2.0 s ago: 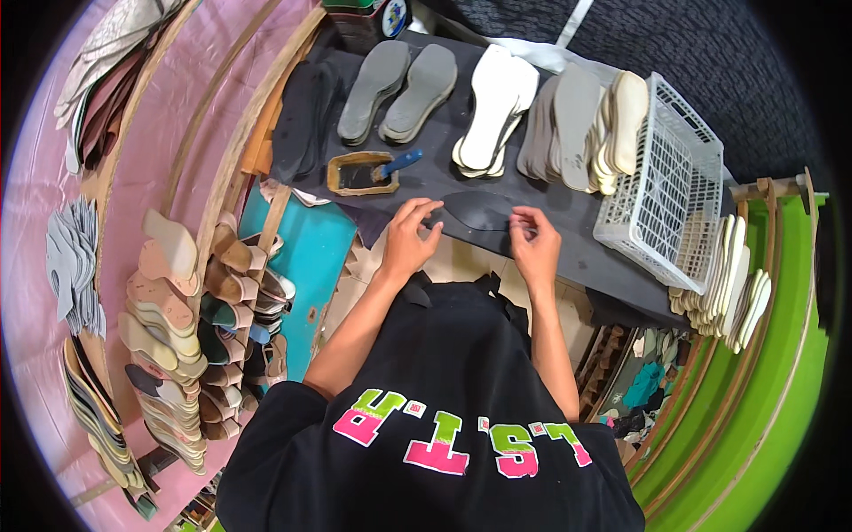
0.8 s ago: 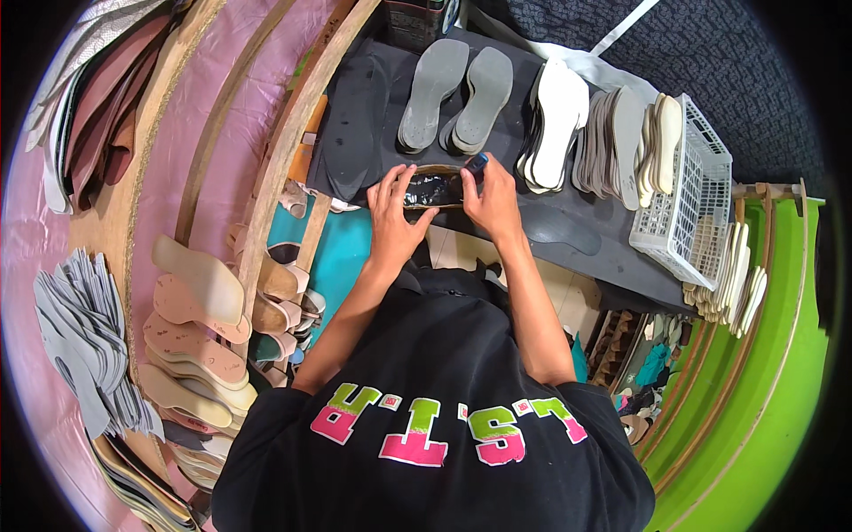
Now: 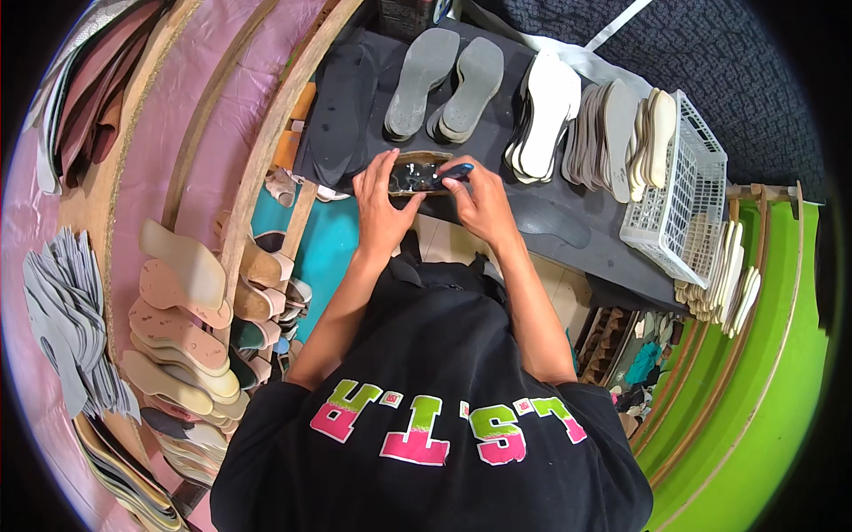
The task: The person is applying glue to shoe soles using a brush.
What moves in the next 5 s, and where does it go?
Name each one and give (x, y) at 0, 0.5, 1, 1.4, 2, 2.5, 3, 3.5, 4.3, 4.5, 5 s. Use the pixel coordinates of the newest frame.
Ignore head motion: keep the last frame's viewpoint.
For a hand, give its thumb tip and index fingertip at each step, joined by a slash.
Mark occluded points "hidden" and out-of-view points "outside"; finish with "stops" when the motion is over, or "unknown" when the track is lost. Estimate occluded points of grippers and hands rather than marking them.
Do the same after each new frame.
blue-handled glue brush: (446, 174) (525, 181) (533, 210) (550, 215) (528, 223) (515, 234) (507, 227) (509, 225) (545, 215) (513, 216) (538, 215)
left hand: (420, 196)/(397, 150) (453, 206)/(455, 185) (484, 217)/(484, 206) (486, 218)/(486, 203) (488, 217)/(485, 204) (490, 219)/(494, 209) (487, 222)/(491, 214) (483, 226)/(490, 218) (489, 223)/(492, 216) (489, 223)/(491, 216) (495, 220)/(497, 210)
right hand: (448, 179)/(445, 171) (541, 180)/(539, 174) (541, 208)/(547, 204) (554, 213)/(564, 211) (529, 229)/(535, 219) (514, 238)/(523, 225) (508, 238)/(516, 220) (511, 228)/(519, 217) (541, 214)/(546, 208) (521, 216)/(525, 207) (539, 218)/(543, 206)

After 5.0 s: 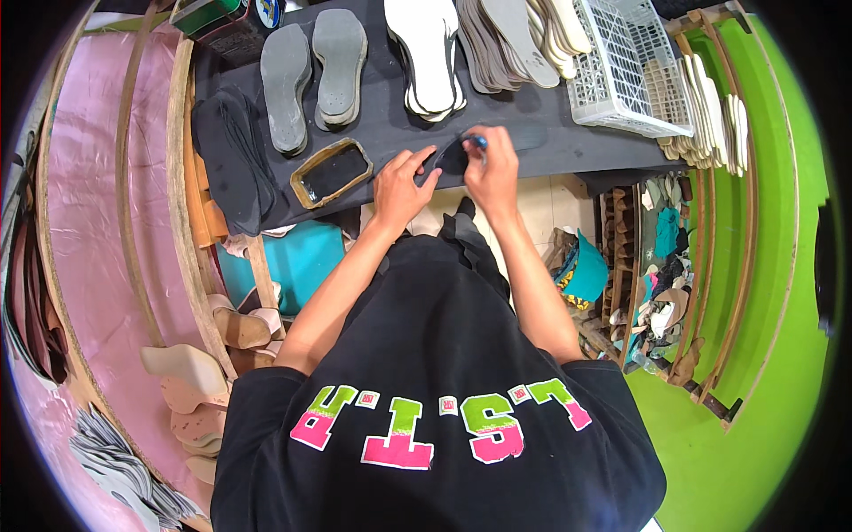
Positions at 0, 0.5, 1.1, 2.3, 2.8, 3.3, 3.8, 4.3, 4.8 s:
blue-handled glue brush: (474, 144) (454, 160) (432, 186) (516, 142) (517, 143) (504, 143) (497, 147) (511, 154) (502, 151)
left hand: (436, 171)/(433, 159) (438, 190)/(429, 168) stops
right hand: (476, 146)/(472, 134) (462, 162)/(457, 148) (449, 178)/(446, 165) (501, 148)/(507, 141) (511, 140)/(515, 136) (500, 145)/(505, 138) (496, 151)/(499, 143) (510, 155)/(514, 147) (500, 150)/(505, 142)

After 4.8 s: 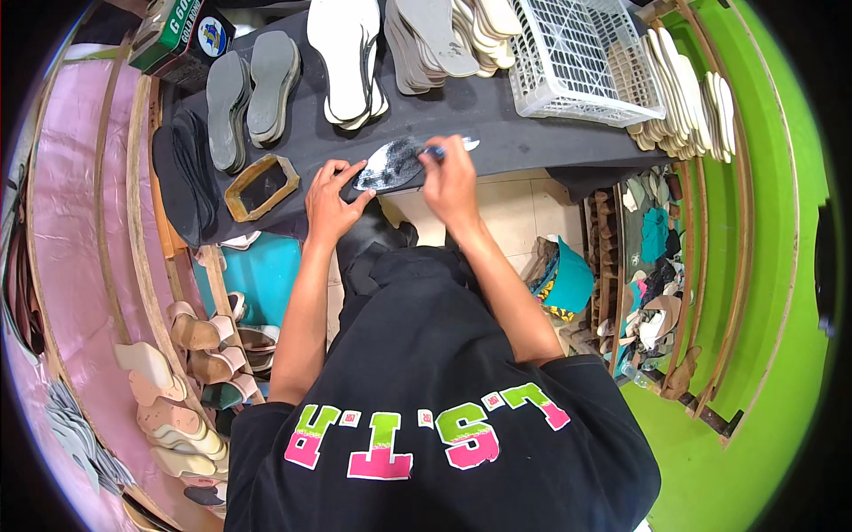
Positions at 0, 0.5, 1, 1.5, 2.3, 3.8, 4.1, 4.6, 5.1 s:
blue-handled glue brush: (431, 153) (428, 153) (419, 152) (421, 145) (475, 119) (428, 146) (404, 166) (386, 168) (379, 167)
left hand: (372, 194)/(363, 165) (371, 194)/(363, 165) (370, 193)/(364, 164) (371, 193)/(364, 164) (374, 191)/(366, 164) (374, 192)/(364, 167) (374, 190)/(365, 165) (376, 190)/(363, 155) (372, 190)/(348, 140)
right hand: (431, 152)/(433, 143) (438, 150)/(435, 141) (421, 157)/(421, 144) (433, 147)/(430, 130) (466, 115)/(474, 108) (424, 149)/(430, 143) (421, 170)/(414, 150) (403, 169)/(392, 150) (390, 169)/(381, 154)

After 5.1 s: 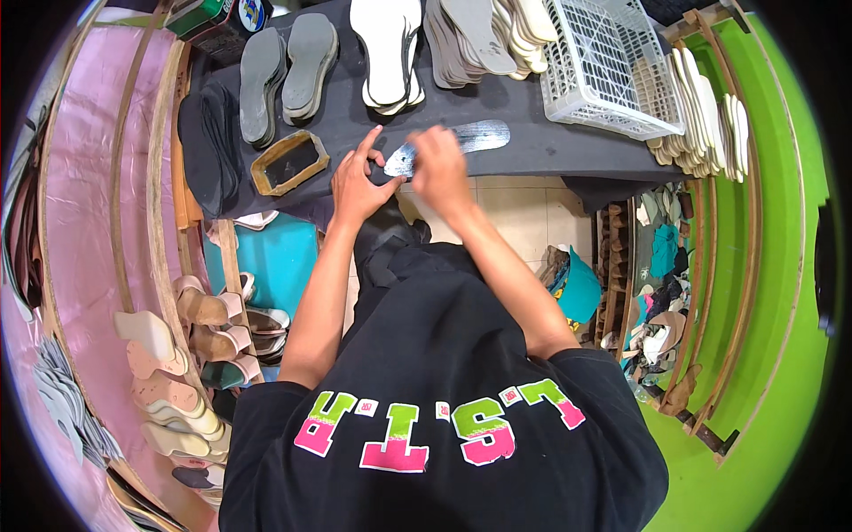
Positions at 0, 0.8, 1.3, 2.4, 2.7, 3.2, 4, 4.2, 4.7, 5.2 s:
blue-handled glue brush: (411, 154) (492, 127) (493, 136) (283, 153) (302, 139) (311, 142) stops
black shoe sole: (441, 146) (445, 146) (445, 144) (444, 148) (444, 148) (444, 148) (448, 148) (453, 150) (454, 148) (473, 133)
left hand: (399, 179)/(381, 126) (401, 181)/(384, 129) (398, 182)/(385, 133) (299, 195)/(277, 183) (306, 195)/(291, 181) (326, 188)/(316, 182) (419, 190)/(396, 149) (413, 190)/(394, 152) (422, 177)/(377, 133) (400, 149)/(409, 113)
right hand: (421, 158)/(415, 142) (484, 129)/(491, 124) (480, 146)/(484, 137) (317, 153)/(311, 140) (328, 138)/(333, 113) (343, 152)/(349, 135) (483, 159)/(464, 121) (483, 167)/(472, 129) (478, 169)/(472, 128) (499, 161)/(500, 127)

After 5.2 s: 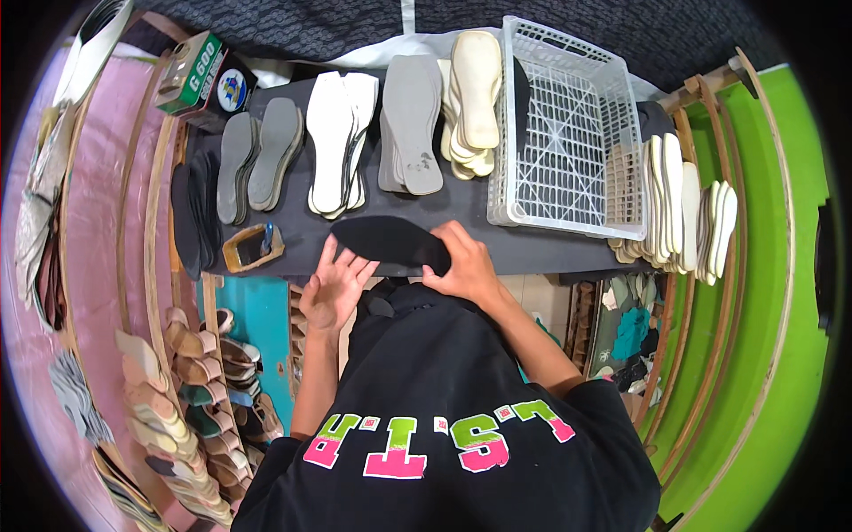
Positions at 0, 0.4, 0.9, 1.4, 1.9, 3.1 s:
black shoe sole: (398, 243) (506, 206) (576, 149) (541, 108) stops
left hand: (315, 272)/(346, 220) (455, 179)/(476, 141) (561, 90)/(545, 78) (532, 60)/(526, 65) (526, 59)/(523, 68) (539, 67)/(524, 68)
right hand: (429, 264)/(433, 233) (501, 276)/(509, 229) (574, 188)/(572, 164) (543, 123)/(546, 116) (538, 126)/(544, 115) (539, 123)/(551, 108)

